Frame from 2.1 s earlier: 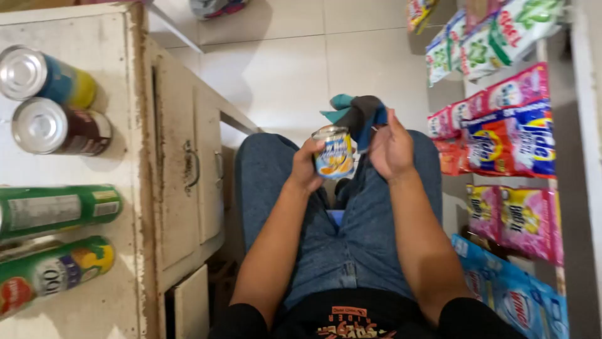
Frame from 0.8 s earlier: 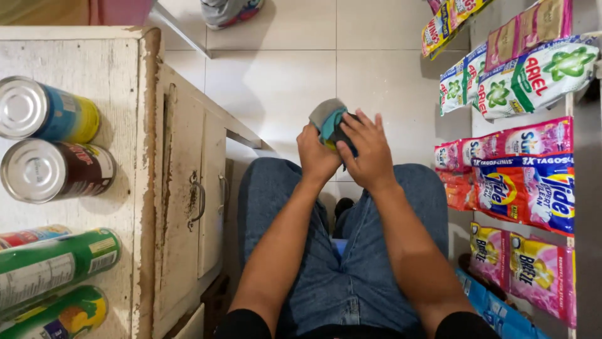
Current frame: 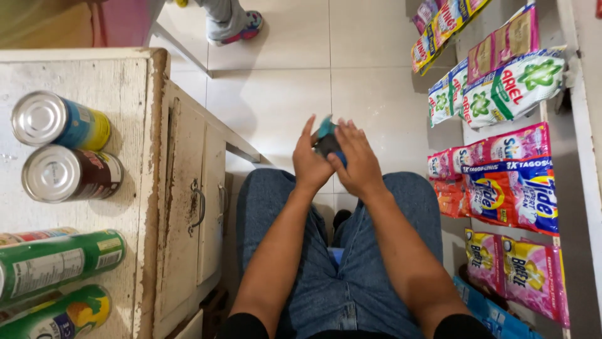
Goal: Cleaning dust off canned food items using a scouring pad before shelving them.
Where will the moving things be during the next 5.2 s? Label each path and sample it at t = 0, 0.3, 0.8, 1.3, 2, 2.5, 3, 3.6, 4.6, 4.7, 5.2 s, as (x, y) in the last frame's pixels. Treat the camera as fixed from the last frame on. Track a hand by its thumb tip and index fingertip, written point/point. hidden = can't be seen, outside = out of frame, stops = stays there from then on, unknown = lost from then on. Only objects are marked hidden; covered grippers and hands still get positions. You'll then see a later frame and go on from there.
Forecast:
small blue and yellow labeled can: hidden hidden (315, 142) hidden hidden hidden (322, 88) (323, 82) (307, 77) (309, 77) (318, 80)
teal, gray and black scouring cloth: (328, 140) (327, 140) (329, 138) (328, 141) (331, 126) (338, 70) (341, 73) (343, 95) (333, 91) (334, 90) (348, 87)
left hand: (342, 149)/(313, 114) (336, 150)/(313, 118) (334, 159)/(305, 114) (332, 147)/(313, 114) (343, 136)/(311, 93) (325, 88)/(341, 81) (316, 82)/(333, 78) (326, 84)/(328, 71) (306, 75)/(311, 68) (309, 76)/(313, 69) (320, 78)/(321, 71)
right hand: (329, 153)/(338, 126) (327, 162)/(330, 139) (324, 164)/(330, 145) (318, 170)/(325, 157) (336, 134)/(338, 121) (333, 99)/(338, 75) (347, 90)/(345, 78) (353, 96)/(346, 91) (352, 106)/(342, 89) (363, 86)/(347, 82) (374, 82)/(369, 66)

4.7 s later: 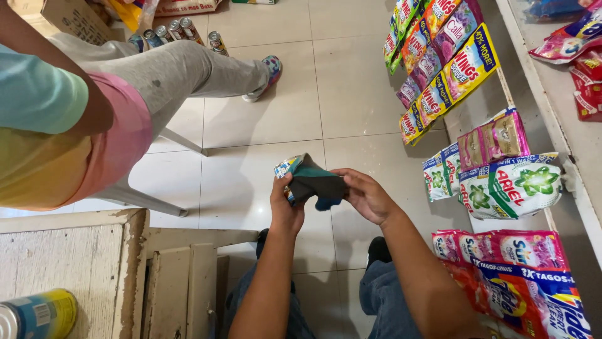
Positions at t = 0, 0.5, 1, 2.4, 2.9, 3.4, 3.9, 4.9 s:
small blue and yellow labeled can: (288, 173) (297, 177) (301, 178) hidden hidden (300, 176) (304, 176) (301, 186)
teal, gray and black scouring cloth: (315, 185) (330, 181) (335, 184) (314, 185) (310, 184) (316, 183) (318, 176) (310, 164)
left hand: (287, 175)/(292, 163) (299, 177)/(300, 165) (302, 178)/(303, 166) (292, 172)/(318, 165) (290, 172)/(312, 169) (308, 175)/(309, 168) (301, 174)/(310, 171) (282, 175)/(299, 168)
right hand: (345, 181)/(328, 174) (356, 174)/(349, 157) (349, 170)/(339, 158) (314, 205)/(311, 182) (308, 210)/(306, 187) (314, 197)/(327, 164) (313, 200)/(316, 176) (304, 210)/(302, 181)

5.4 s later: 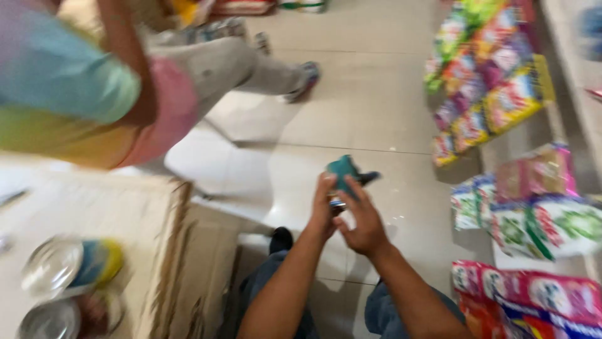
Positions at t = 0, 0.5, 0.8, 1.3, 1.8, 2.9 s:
small blue and yellow labeled can: (337, 200) (317, 191) (324, 188) (334, 183) hidden hidden
teal, gray and black scouring cloth: (345, 176) (322, 170) (322, 182) (347, 194) (347, 188) (352, 191)
left hand: (329, 178)/(339, 173) (309, 182)/(308, 170) (303, 180)/(313, 172) (321, 182)/(333, 171) (328, 183)/(339, 171) (333, 185)/(351, 180)
right hand: (335, 216)/(340, 190) (322, 217)/(324, 188) (321, 227)/(318, 206) (341, 222)/(339, 203) (345, 219)/(346, 192) (341, 225)/(343, 195)

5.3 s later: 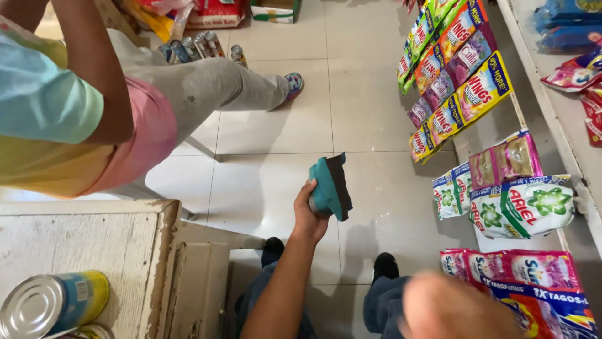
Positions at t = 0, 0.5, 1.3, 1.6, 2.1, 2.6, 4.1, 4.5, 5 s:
small blue and yellow labeled can: hidden (313, 183) (314, 196) (311, 183) (313, 183) (315, 183) (319, 194) stops
left hand: (312, 184)/(321, 175) (307, 187)/(315, 175) (315, 190)/(317, 174) (308, 185)/(316, 176) (316, 188)/(322, 173) (320, 190)/(324, 175) (310, 190)/(326, 183) (310, 190)/(329, 185) (310, 190)/(331, 185)

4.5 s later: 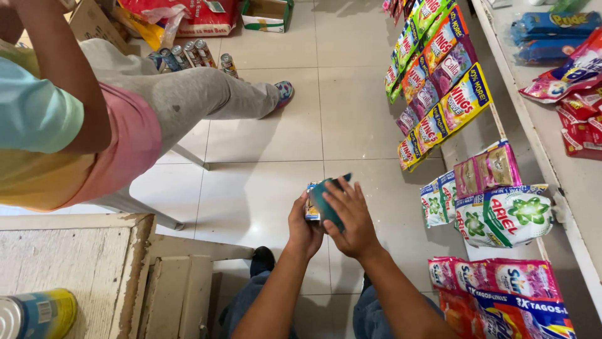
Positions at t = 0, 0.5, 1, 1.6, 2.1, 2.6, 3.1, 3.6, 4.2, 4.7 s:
small blue and yellow labeled can: (313, 203) (312, 201) (314, 192) (312, 203) (309, 205) (310, 205) (310, 205) (310, 206) (309, 207) (301, 206)
teal, gray and black scouring cloth: (328, 201) (325, 202) (323, 203) (329, 200) (320, 192) (318, 200) (325, 202) (316, 200) (324, 210) (315, 210)
left hand: (303, 193)/(321, 188) (303, 193)/(323, 188) (302, 194)/(322, 189) (306, 194)/(309, 186) (300, 192)/(318, 187) (298, 191)/(322, 188) (298, 190)/(321, 187) (298, 191)/(322, 188) (292, 191)/(317, 188) (290, 192)/(321, 188)
right hand: (321, 225)/(320, 198) (323, 224)/(322, 196) (316, 228)/(315, 204) (322, 218)/(324, 188) (316, 228)/(320, 193) (304, 236)/(309, 200) (315, 226)/(319, 192) (308, 239)/(307, 208) (315, 227)/(323, 187) (306, 239)/(308, 206)

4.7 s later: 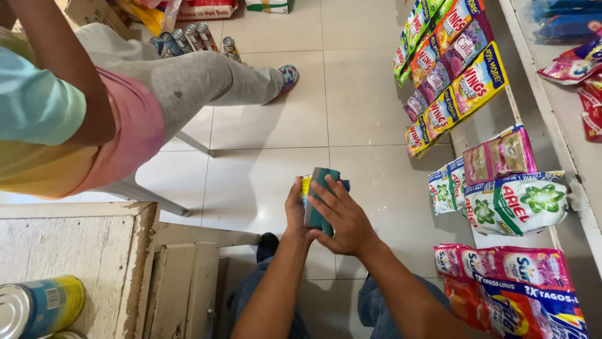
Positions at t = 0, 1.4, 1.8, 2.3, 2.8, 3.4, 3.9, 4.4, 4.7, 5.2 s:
small blue and yellow labeled can: (308, 193) (313, 187) (317, 186) (318, 189) (318, 194) (317, 192) (317, 188) (331, 195) (329, 197) (344, 203)
teal, gray and black scouring cloth: (322, 198) (322, 196) (327, 194) (324, 198) (335, 199) (332, 196) (327, 197) (344, 210) (342, 190) (376, 196)
left hand: (296, 179)/(328, 175) (307, 180)/(332, 177) (310, 181)/(334, 177) (305, 181)/(330, 177) (307, 181)/(331, 179) (305, 181)/(328, 177) (308, 180)/(332, 178) (343, 202)/(337, 186) (347, 204)/(332, 182) (358, 222)/(339, 189)
right hand: (312, 226)/(315, 193) (312, 228)/(317, 188) (317, 220)/(318, 187) (320, 220)/(322, 189) (326, 216)/(330, 209) (325, 214)/(327, 182) (323, 221)/(326, 184) (342, 195)/(339, 174) (336, 197)/(329, 184) (400, 167)/(394, 192)

